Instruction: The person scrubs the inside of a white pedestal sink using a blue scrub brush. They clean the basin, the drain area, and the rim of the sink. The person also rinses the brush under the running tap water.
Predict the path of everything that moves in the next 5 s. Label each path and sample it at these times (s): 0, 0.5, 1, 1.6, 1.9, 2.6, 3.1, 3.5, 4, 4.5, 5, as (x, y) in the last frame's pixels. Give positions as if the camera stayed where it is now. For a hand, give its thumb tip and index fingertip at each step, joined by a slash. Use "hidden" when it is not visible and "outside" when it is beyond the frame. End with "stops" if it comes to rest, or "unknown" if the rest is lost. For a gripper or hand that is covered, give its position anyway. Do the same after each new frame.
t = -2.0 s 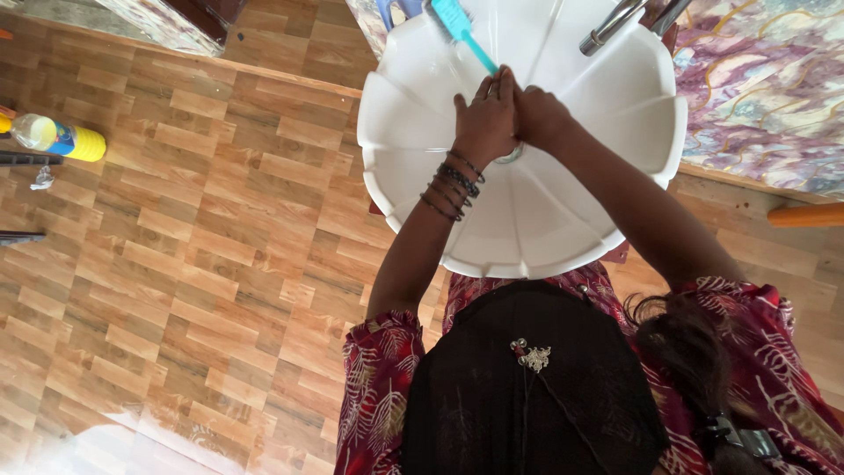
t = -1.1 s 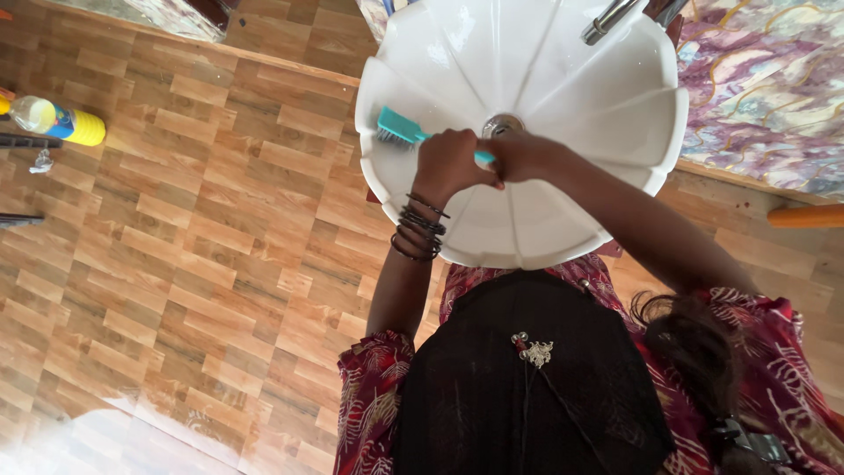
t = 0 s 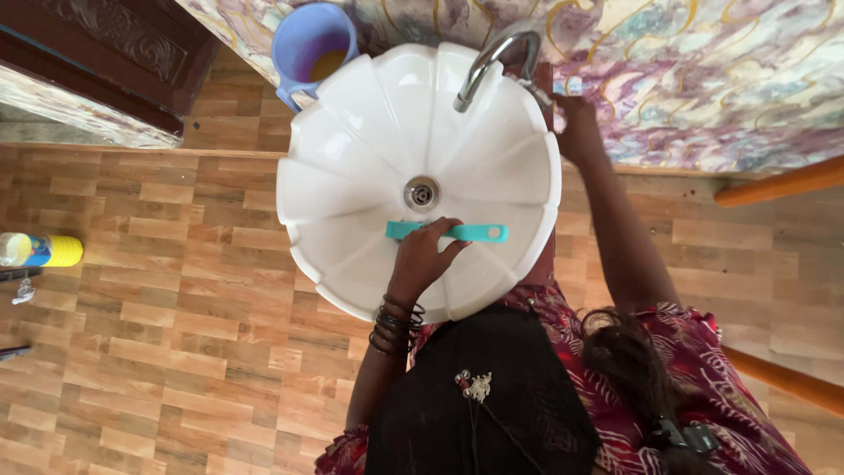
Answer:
turquoise scrub brush: (446, 232) (450, 218) (450, 216) (449, 209) (450, 205) (480, 179) (475, 146) (451, 204) (440, 263) (422, 264) (447, 262)
chrome tap handle: (545, 99) (544, 96) (545, 95) (546, 96) (548, 94) (525, 111) hidden hidden hidden hidden hidden
left hand: (468, 240)/(458, 225) (471, 225)/(461, 209) (474, 222)/(462, 208) (473, 215)/(461, 199) (473, 211)/(462, 194) (487, 211)/(494, 179) (482, 205)/(491, 161) (472, 250)/(469, 220) (457, 284)/(454, 258) (450, 280)/(453, 260) (461, 314)/(483, 259)
right hand: (550, 122)/(555, 96) (549, 96)/(548, 91) (558, 103)/(549, 102) (553, 106)/(557, 94) (548, 100)/(556, 104) (480, 239)/(484, 205) (493, 208)/(498, 181) (483, 245)/(485, 237) (452, 279)/(442, 253) (418, 244)/(406, 246) (424, 255)/(420, 251)

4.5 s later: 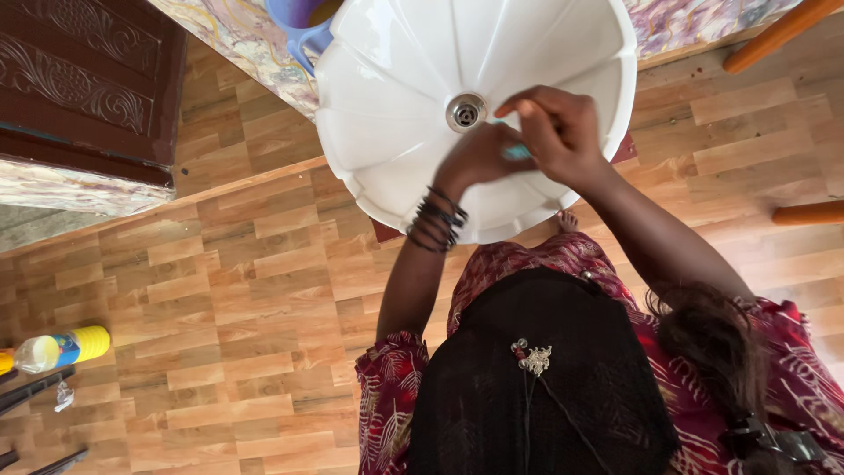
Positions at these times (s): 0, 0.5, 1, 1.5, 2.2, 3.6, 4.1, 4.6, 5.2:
turquoise scrub brush: (516, 152) (551, 130) (502, 119) (512, 188) (395, 81) (421, 58) (427, 68) (430, 91) (442, 106)
left hand: (542, 169)/(532, 156) (570, 195)/(568, 140) (527, 158)/(506, 114) (552, 211)/(524, 202) (433, 132)/(402, 79) (440, 108)/(430, 66) (446, 112)/(437, 78) (455, 135)/(439, 99) (466, 145)/(457, 121)
right hand: (527, 104)/(507, 121) (552, 96)/(541, 101) (523, 126)/(531, 102) (565, 216)/(547, 192) (449, 122)/(428, 91) (464, 110)/(452, 77) (472, 121)/(456, 88) (473, 140)/(457, 106) (494, 152)/(472, 118)

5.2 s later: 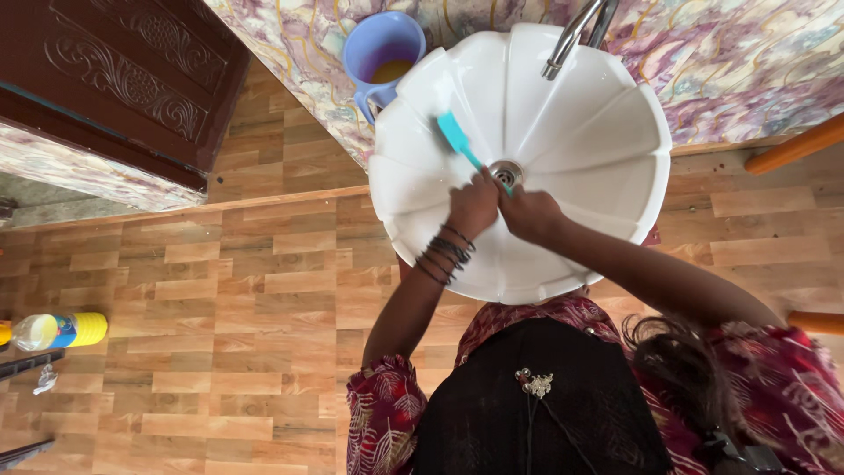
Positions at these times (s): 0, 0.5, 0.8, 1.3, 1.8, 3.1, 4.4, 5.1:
turquoise scrub brush: (472, 158) (476, 95) (480, 102) (485, 100) (502, 77) (495, 145) (548, 249) (540, 242)
left hand: (487, 197)/(483, 173) (486, 144)/(477, 100) (491, 159)/(482, 114) (493, 163)/(487, 115) (492, 133)/(504, 90) (493, 189)/(498, 157) (553, 261)/(544, 239) (543, 232)/(539, 221)
right hand: (513, 209)/(498, 175) (498, 148)/(496, 115) (506, 154)/(491, 117) (510, 150)/(498, 112) (514, 136)/(509, 93) (513, 198)/(505, 162) (551, 234)/(546, 238) (540, 194)/(535, 198)

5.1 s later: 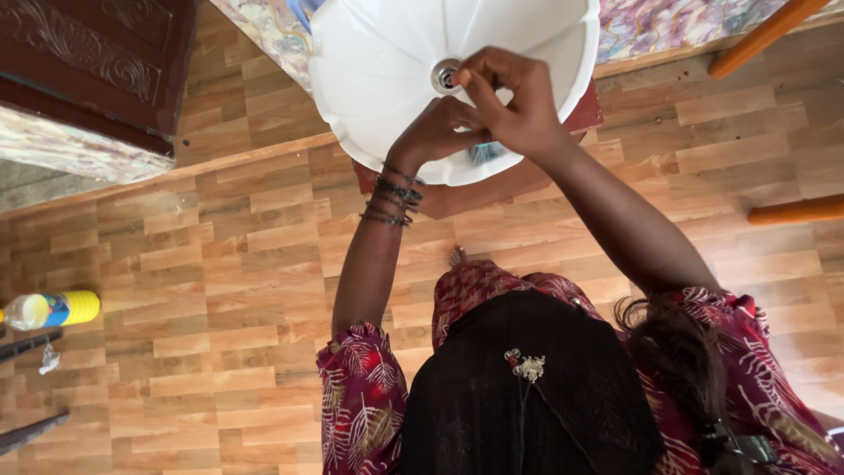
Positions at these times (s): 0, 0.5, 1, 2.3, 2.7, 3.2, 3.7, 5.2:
turquoise scrub brush: (485, 142) (471, 119) (462, 150) (527, 95) (555, 72) (506, 88) (517, 76) (547, 40)
left hand: (492, 138)/(490, 130) (478, 111)/(463, 122) (479, 149)/(477, 148) (528, 105)/(528, 108) (556, 77)/(544, 99) (499, 93)/(491, 103) (516, 75)/(508, 94) (547, 60)/(544, 76)
right hand: (469, 78)/(466, 85) (461, 55)/(455, 63) (466, 80)/(454, 101) (547, 39)/(535, 76) (569, 33)/(554, 51) (511, 55)/(504, 76) (529, 24)/(523, 54) (556, 31)/(555, 45)

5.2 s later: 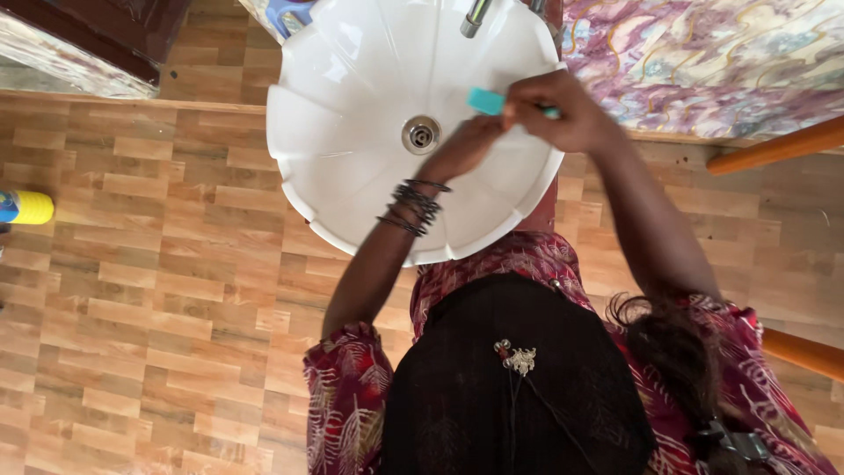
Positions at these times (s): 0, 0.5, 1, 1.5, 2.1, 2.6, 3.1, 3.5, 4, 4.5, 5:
turquoise scrub brush: (512, 107) (490, 111) (489, 112) (568, 47) (517, 128) (561, 133) (492, 137) (498, 156) (449, 29) (476, 155) (499, 20)
left hand: (513, 122)/(512, 132) (494, 115)/(493, 121) (486, 113)/(481, 121) (568, 85)/(569, 38) (517, 158)/(513, 125) (558, 173)/(558, 133) (502, 177)/(487, 137) (506, 206)/(503, 165) (450, 93)/(448, 47) (463, 207)/(474, 166) (483, 78)/(498, 35)
right hand: (510, 110)/(508, 121) (517, 86)/(516, 103) (528, 70)/(521, 96) (614, 35)/(591, 66) (565, 122)/(549, 147) (600, 136)/(583, 154) (521, 155)/(515, 148) (518, 211)/(521, 173) (458, 100)/(471, 52) (488, 207)/(493, 177) (487, 85)/(514, 39)

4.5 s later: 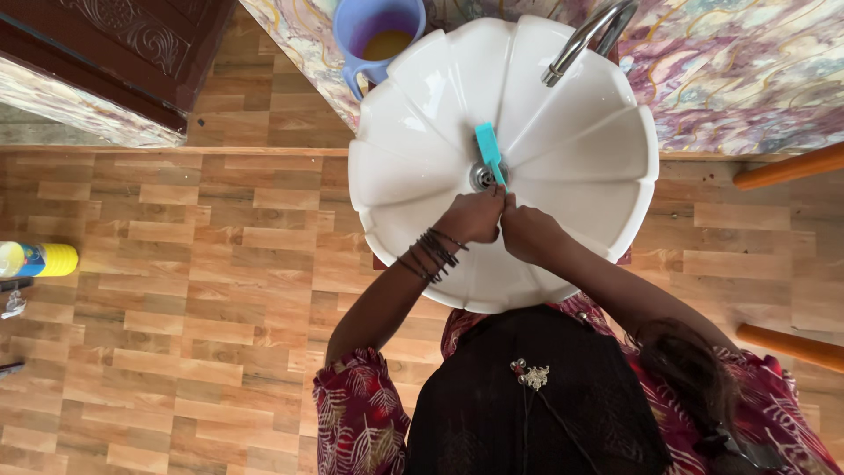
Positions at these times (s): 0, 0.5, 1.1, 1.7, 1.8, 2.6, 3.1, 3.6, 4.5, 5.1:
turquoise scrub brush: (498, 175) (517, 49) (506, 101) (482, 117) (467, 78) (460, 77) (447, 112) (486, 173) (488, 190) (486, 219)
left hand: (488, 226)/(496, 186) (503, 103)/(516, 63) (496, 167)/(506, 126) (494, 184)/(488, 133) (478, 150)/(475, 101) (464, 139)/(465, 98) (467, 155)/(460, 129) (510, 226)/(496, 179) (527, 240)/(502, 190) (533, 250)/(512, 222)
right hand: (514, 225)/(517, 196) (507, 109)/(532, 66) (508, 171)/(518, 128) (502, 177)/(505, 134) (486, 155)/(489, 103) (486, 149)/(480, 104) (491, 172)/(476, 132) (529, 213)/(512, 182) (529, 226)/(511, 195) (529, 246)/(508, 220)

